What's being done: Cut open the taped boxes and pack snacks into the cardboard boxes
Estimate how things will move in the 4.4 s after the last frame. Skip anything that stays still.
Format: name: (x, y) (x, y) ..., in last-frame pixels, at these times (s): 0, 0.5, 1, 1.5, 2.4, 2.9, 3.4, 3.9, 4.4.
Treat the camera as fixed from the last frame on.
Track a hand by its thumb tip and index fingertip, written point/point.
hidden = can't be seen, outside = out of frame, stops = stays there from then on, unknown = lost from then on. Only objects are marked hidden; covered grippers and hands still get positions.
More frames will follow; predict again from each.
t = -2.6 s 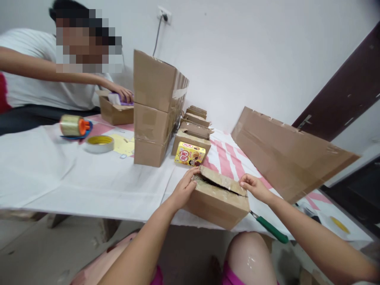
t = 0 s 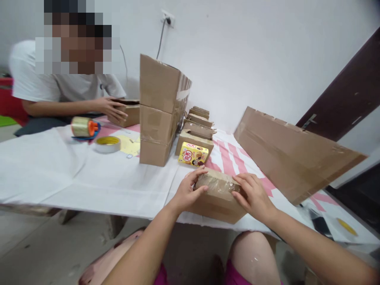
left hand: (208, 187)/(207, 172) (208, 186)/(207, 171) (207, 186)/(207, 171) (207, 187)/(211, 173) (207, 187)/(211, 172) (212, 194)/(211, 173) (212, 195)/(211, 173) (211, 192)/(211, 173) (210, 190)/(210, 172)
right hand: (234, 191)/(232, 179) (235, 190)/(230, 184) (233, 185)/(229, 182) (229, 182)/(229, 186) (227, 185)/(227, 188) (224, 193)/(221, 193) (229, 189)/(223, 196) (223, 188)/(222, 191) (223, 190)/(222, 190)

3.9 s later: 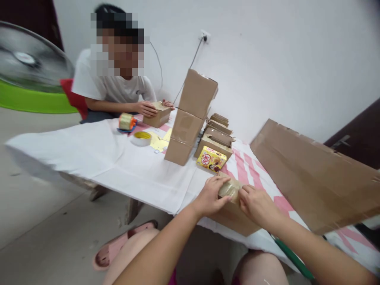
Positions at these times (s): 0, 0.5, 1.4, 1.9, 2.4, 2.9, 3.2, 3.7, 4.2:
right hand: (241, 197)/(239, 201) (241, 199)/(240, 199) (254, 195)/(253, 196) (242, 195)/(242, 198) (257, 200)/(250, 201) (258, 203)/(252, 202) (255, 200)/(250, 202) (247, 200)/(253, 204) (242, 195)/(239, 195)

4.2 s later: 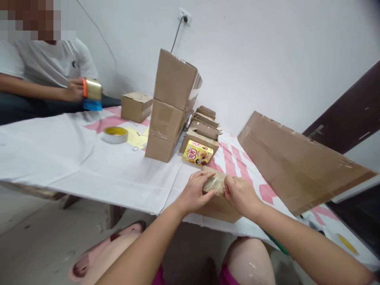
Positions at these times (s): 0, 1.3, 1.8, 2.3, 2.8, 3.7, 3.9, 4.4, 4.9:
right hand: (229, 188)/(226, 188) (241, 184)/(241, 184) (249, 193)/(246, 188) (241, 186)/(239, 187) (238, 190)/(237, 187) (237, 187)/(235, 190) (239, 187)/(237, 188) (237, 187)/(236, 188) (240, 181)/(241, 181)

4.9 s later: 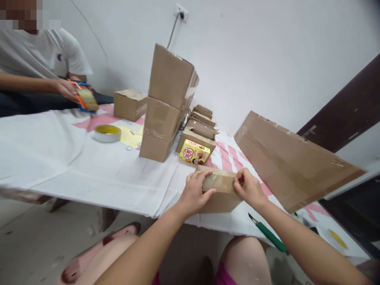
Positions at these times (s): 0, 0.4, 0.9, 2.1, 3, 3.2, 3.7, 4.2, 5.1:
left hand: (213, 189)/(212, 173) (213, 190)/(213, 175) (210, 189)/(210, 174) (212, 190)/(213, 173) (213, 190)/(213, 174) (213, 191)/(213, 175) (212, 190)/(214, 174) (213, 191)/(215, 177) (216, 197)/(216, 193)
right hand: (237, 180)/(238, 180) (240, 177)/(243, 175) (261, 177)/(263, 176) (230, 186)/(226, 185) (226, 183)/(227, 187) (226, 182)/(227, 188) (228, 184)/(227, 188) (236, 175)/(234, 172) (233, 185)/(235, 186)

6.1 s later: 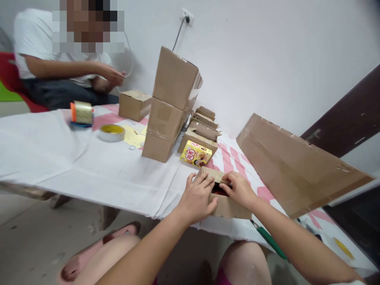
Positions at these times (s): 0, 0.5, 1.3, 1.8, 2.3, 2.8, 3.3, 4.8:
left hand: (217, 198)/(219, 186) (216, 197)/(218, 186) (217, 196)/(217, 185) (217, 196)/(217, 185) (217, 196)/(215, 188) (217, 195)/(216, 181) (217, 196)/(216, 183) (214, 197)/(207, 171)
right hand: (223, 183)/(224, 183) (227, 179)/(226, 182) (225, 179)/(225, 182) (227, 178)/(228, 180) (229, 178)/(229, 178) (222, 173)/(225, 176) (228, 174)/(229, 178) (261, 264)/(257, 251)

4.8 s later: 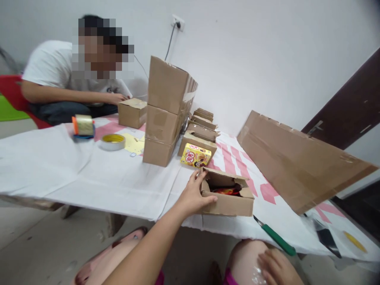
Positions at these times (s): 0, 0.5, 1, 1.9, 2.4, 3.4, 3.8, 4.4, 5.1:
small brown cardboard box: (226, 196) (223, 189) (222, 188) (192, 165) (191, 162) stops
red snack packet: (226, 191) (224, 185) (224, 183) (243, 158) (234, 181) (216, 189) (192, 179) (190, 177) (190, 175)
left hand: (214, 198)/(206, 172) (208, 209)/(203, 169) (201, 198)/(200, 166) (181, 172)/(176, 174) (218, 195)/(211, 173) (210, 192)/(203, 185) (183, 180)/(176, 169) (190, 187)/(187, 172) (213, 199)/(216, 191)
right hand: (266, 262)/(261, 249) (238, 185)/(232, 186) (232, 178)/(231, 182) (260, 156)/(259, 159) (251, 172)/(250, 174) (241, 187)/(235, 189) (222, 200)/(221, 202) (222, 199)/(221, 203) (223, 201)/(218, 198)

